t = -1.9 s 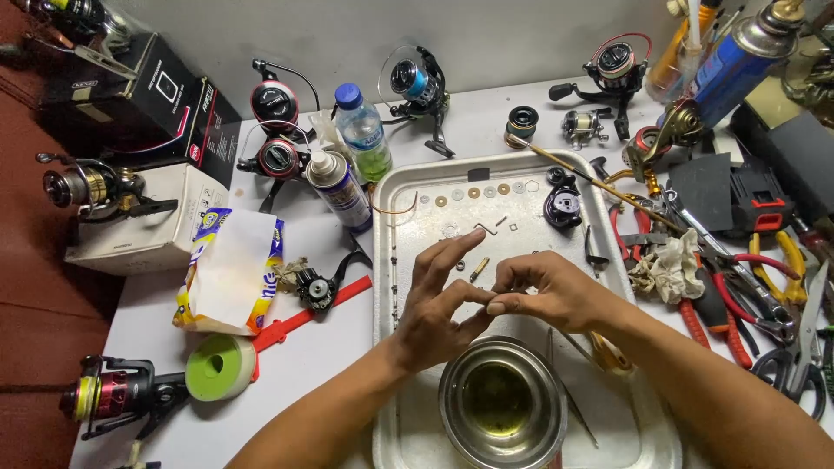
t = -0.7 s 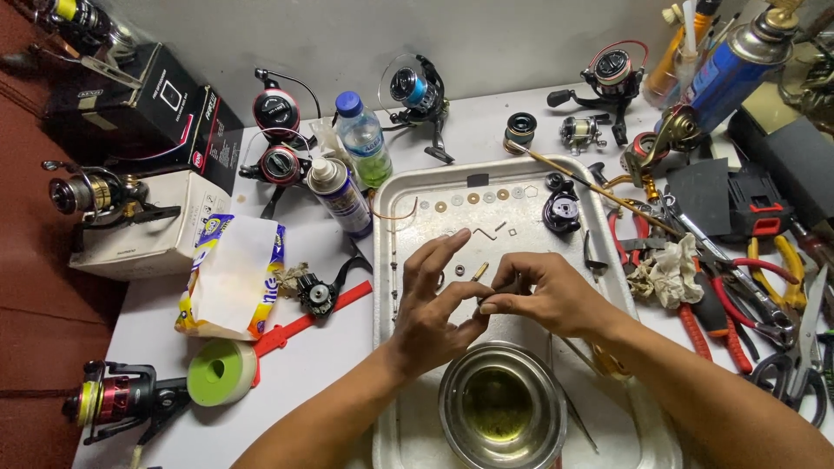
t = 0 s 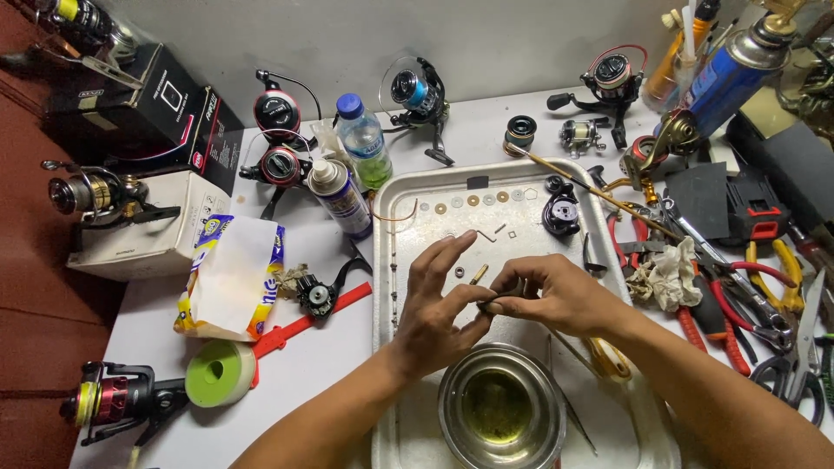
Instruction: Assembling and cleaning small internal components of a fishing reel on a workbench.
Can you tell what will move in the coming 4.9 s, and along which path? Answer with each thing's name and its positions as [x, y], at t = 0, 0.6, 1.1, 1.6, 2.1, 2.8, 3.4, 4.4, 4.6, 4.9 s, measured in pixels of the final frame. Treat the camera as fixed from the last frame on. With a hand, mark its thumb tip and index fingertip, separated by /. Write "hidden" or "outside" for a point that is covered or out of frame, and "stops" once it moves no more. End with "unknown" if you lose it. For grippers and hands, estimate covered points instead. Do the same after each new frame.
small metal cylindrical sleeve: [486, 307] [486, 309] [490, 306] [486, 303] [486, 303] [485, 304] [486, 307] [482, 283] [484, 284] [485, 300]
left hand: [493, 303]/[493, 295] [492, 308]/[495, 298] [490, 300]/[493, 293] [489, 302]/[492, 295] [487, 301]/[490, 292] [489, 306]/[490, 295] [491, 306]/[494, 296] [483, 292]/[480, 277] [484, 291]/[481, 277] [498, 307]/[490, 290]
right hand: [487, 306]/[490, 300] [482, 318]/[488, 307] [488, 307]/[487, 303] [486, 308]/[481, 306] [481, 303]/[474, 304] [484, 303]/[488, 307] [483, 310]/[497, 310] [509, 280]/[488, 258] [501, 289]/[499, 287] [484, 300]/[483, 294]

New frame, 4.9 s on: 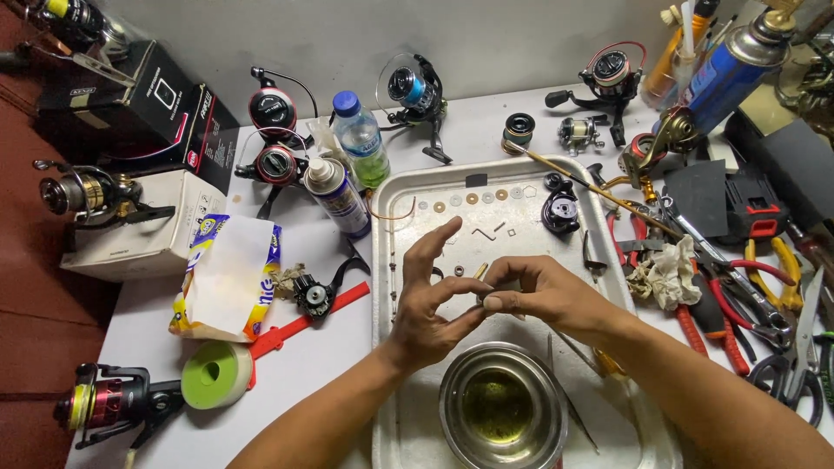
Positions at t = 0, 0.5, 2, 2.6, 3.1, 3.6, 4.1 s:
left hand: [497, 307]/[489, 290] [491, 299]/[495, 294] [493, 302]/[492, 296] [493, 299]/[490, 293] [497, 303]/[494, 298] [491, 300]/[488, 294] [482, 288]/[478, 279]
right hand: [483, 299]/[481, 294] [482, 310]/[483, 303] [477, 315]/[483, 311] [480, 309]/[479, 310] [477, 316]/[482, 314] [485, 313]/[496, 278] [503, 285]/[497, 276]

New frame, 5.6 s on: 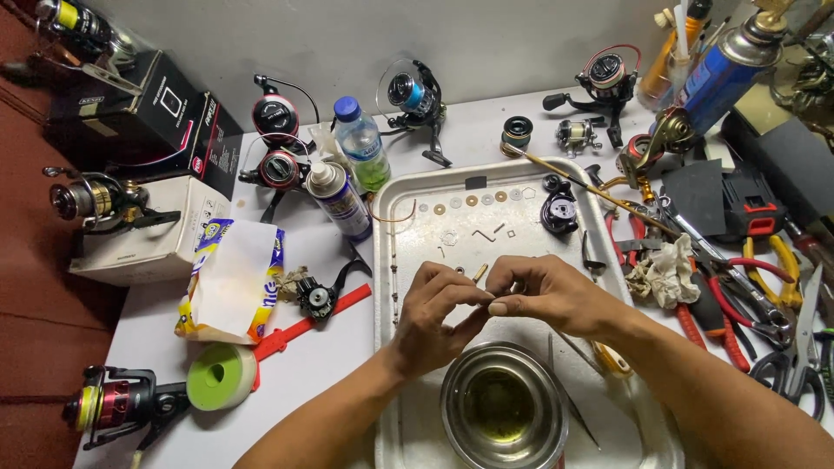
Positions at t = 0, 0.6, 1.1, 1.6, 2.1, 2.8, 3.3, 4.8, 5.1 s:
small metal cylindrical sleeve: [489, 306] [487, 307] [485, 306] [481, 290] [485, 307] [485, 304] stops
right hand: [480, 308]/[481, 306] [482, 311]/[493, 304] [483, 311]/[482, 301] [494, 294]/[488, 284] [479, 316]/[482, 307] [488, 312]/[495, 310] [490, 316]/[498, 311] [492, 301]/[495, 307] [488, 302]/[491, 304]

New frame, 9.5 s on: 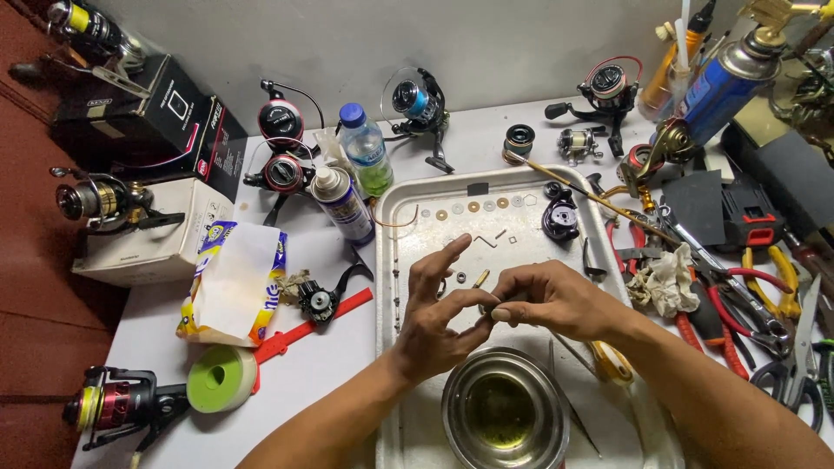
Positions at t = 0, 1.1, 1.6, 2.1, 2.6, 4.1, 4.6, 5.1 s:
right hand: [485, 316]/[482, 312] [485, 317]/[497, 314] [486, 312]/[492, 311] [487, 314]/[494, 311] [486, 315]/[492, 314] [496, 307]/[496, 297] [491, 319]/[503, 318] [493, 319]/[494, 319]

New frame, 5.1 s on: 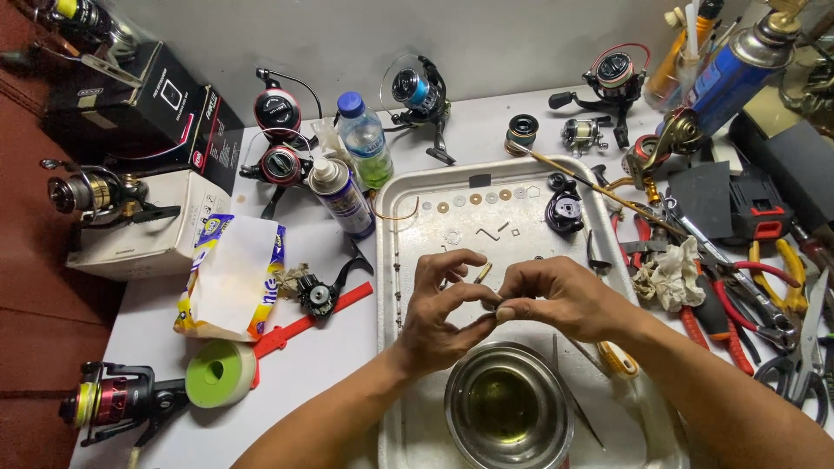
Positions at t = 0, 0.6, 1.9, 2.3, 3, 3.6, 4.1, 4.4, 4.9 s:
small metal cylindrical sleeve: [496, 307] [501, 309] [497, 306] [498, 308] [498, 303] [485, 288] [490, 301] [487, 305] [494, 308]
small piece of dark sandpaper: [504, 304] [508, 304] [505, 300] [508, 301] [506, 298] [509, 275] [498, 298] [496, 300] [505, 300]
left hand: [501, 311]/[495, 301] [504, 313]/[498, 304] [500, 309]/[498, 300] [499, 311]/[500, 301] [505, 311]/[502, 299] [492, 302]/[485, 281] [500, 315]/[494, 292] [507, 313]/[499, 296] [508, 307]/[504, 295]
right hand: [494, 313]/[495, 313] [505, 313]/[506, 317] [491, 308]/[492, 308] [495, 312]/[500, 312] [494, 306]/[501, 310] [513, 270]/[504, 275] [488, 302]/[489, 303] [488, 308]/[495, 306] [493, 311]/[496, 308]

